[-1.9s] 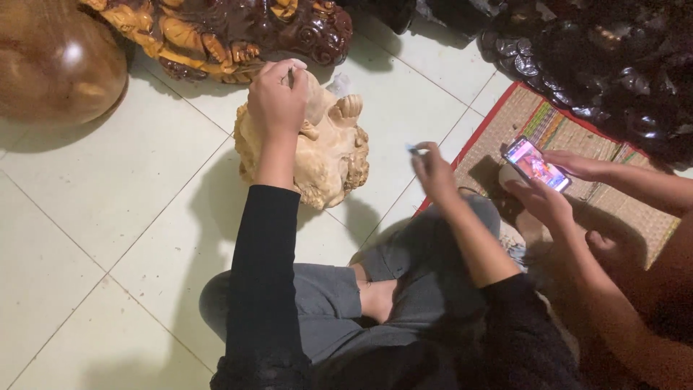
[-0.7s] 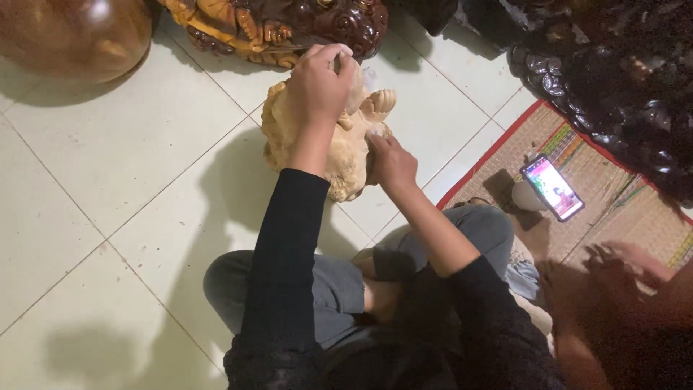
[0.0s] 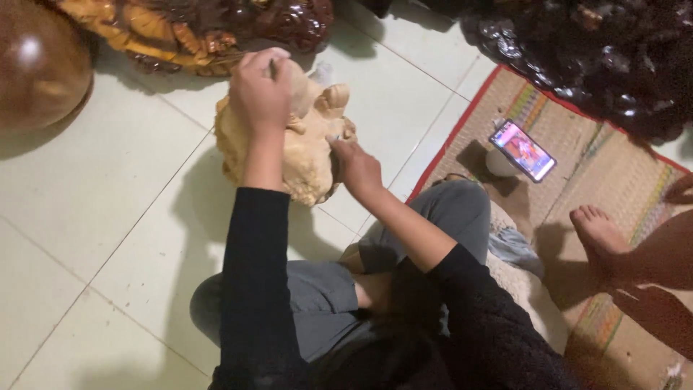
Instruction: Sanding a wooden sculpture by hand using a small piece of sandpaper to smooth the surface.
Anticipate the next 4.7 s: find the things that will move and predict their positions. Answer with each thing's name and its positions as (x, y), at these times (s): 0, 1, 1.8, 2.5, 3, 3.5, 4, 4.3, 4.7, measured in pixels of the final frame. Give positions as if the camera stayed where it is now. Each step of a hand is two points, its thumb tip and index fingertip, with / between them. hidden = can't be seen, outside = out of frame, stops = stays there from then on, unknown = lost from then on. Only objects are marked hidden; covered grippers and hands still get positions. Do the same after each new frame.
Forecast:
small folded blue-white sandpaper: (338, 139) (340, 138) (329, 159) (306, 146) (302, 135) (304, 135) (306, 129) (320, 157) (333, 164)
left hand: (277, 61)/(286, 54) (281, 62)/(287, 54) (284, 61)/(287, 53) (285, 61)/(288, 56) (289, 64)/(287, 50) (266, 57)/(278, 50) (269, 54)/(277, 45) (265, 56)/(275, 49) (238, 59)/(276, 56)
right hand: (336, 156)/(332, 140) (339, 158)/(333, 138) (337, 176)/(323, 154) (312, 164)/(297, 144) (312, 152)/(293, 131) (312, 151)/(296, 133) (312, 146)/(298, 124) (329, 168)/(309, 157) (341, 177)/(321, 164)

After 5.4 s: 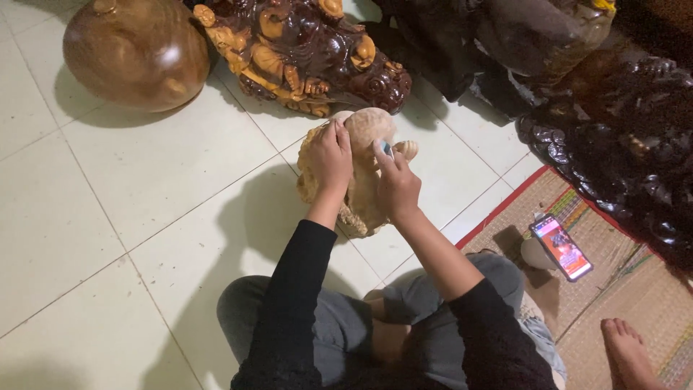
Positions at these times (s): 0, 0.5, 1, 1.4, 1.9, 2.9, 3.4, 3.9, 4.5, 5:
small folded blue-white sandpaper: (384, 148) (379, 156) (381, 156) (383, 149) (391, 148) (378, 162) (412, 202) (402, 241) (349, 233) (358, 201)
left hand: (339, 123)/(345, 129) (339, 126)/(345, 123) (339, 128)/(346, 124) (341, 127)/(348, 126) (340, 130)/(346, 128) (342, 134)/(346, 131) (352, 155)/(344, 133) (392, 284)/(394, 269) (349, 244)/(345, 237) (356, 200)/(353, 205)
right hand: (389, 161)/(371, 144) (386, 166)/(367, 149) (382, 169)/(370, 148) (385, 163)/(372, 141) (379, 168)/(384, 146) (382, 180)/(367, 164) (412, 220)/(404, 198) (400, 254)/(408, 225) (393, 260)/(397, 236) (408, 216)/(414, 196)

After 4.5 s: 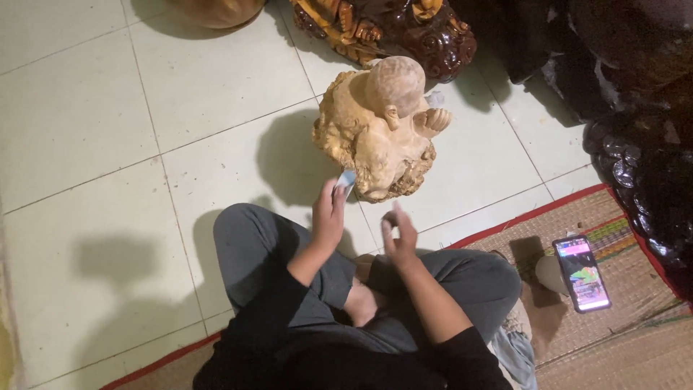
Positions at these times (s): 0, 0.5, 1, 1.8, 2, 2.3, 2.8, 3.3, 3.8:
small folded blue-white sandpaper: (345, 180) (362, 150) (357, 166) (367, 128) (369, 125) (379, 169) (374, 153) (369, 113) (368, 175)
left hand: (342, 189)/(341, 183) (360, 148)/(356, 153) (356, 166)/(349, 174) (364, 126)/(358, 139) (368, 124)/(360, 138) (374, 168)/(367, 180) (371, 150)/(363, 161) (366, 109)/(359, 117) (363, 170)/(357, 180)
right hand: (384, 221)/(394, 199) (409, 180)/(421, 162) (398, 169)/(403, 147) stops

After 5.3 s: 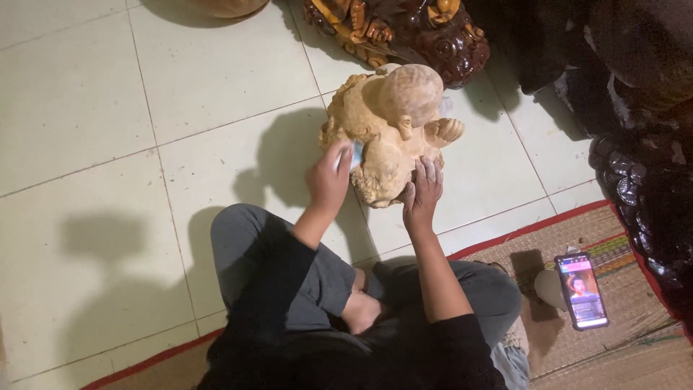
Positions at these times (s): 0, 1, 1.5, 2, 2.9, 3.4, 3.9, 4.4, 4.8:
small folded blue-white sandpaper: (354, 155) (345, 145) (336, 135) (329, 135) (330, 146) (333, 143) (334, 145) (337, 143) (326, 161)
left hand: (351, 152)/(349, 147) (342, 151)/(342, 145) (336, 145)/(339, 127) (334, 140)/(336, 131) (332, 148)/(333, 142) (333, 146)/(335, 141) (334, 147)/(333, 143) (340, 146)/(340, 142) (333, 164)/(332, 164)
right hand: (407, 181)/(415, 159) (375, 61)/(394, 75) (374, 59)/(390, 71) (378, 61)/(392, 72) (385, 60)/(394, 68) (386, 63)/(394, 67) (388, 62)/(392, 66) (389, 65)/(395, 71) (392, 65)/(400, 74)

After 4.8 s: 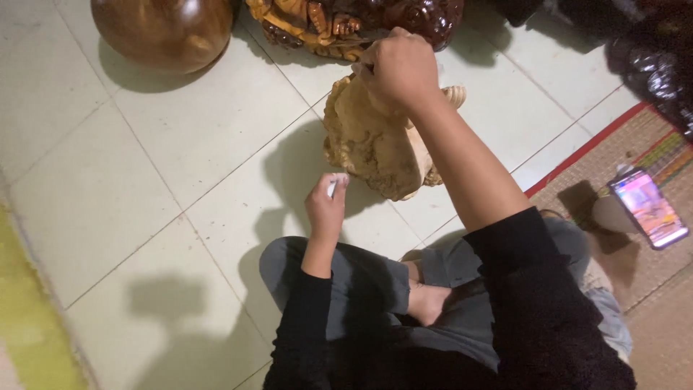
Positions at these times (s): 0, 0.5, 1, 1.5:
small folded blue-white sandpaper: (337, 182) (354, 185) (353, 187) (359, 193)
left hand: (344, 182)/(343, 182) (363, 183)/(359, 181) (360, 186)/(356, 184) (366, 189)/(363, 187)

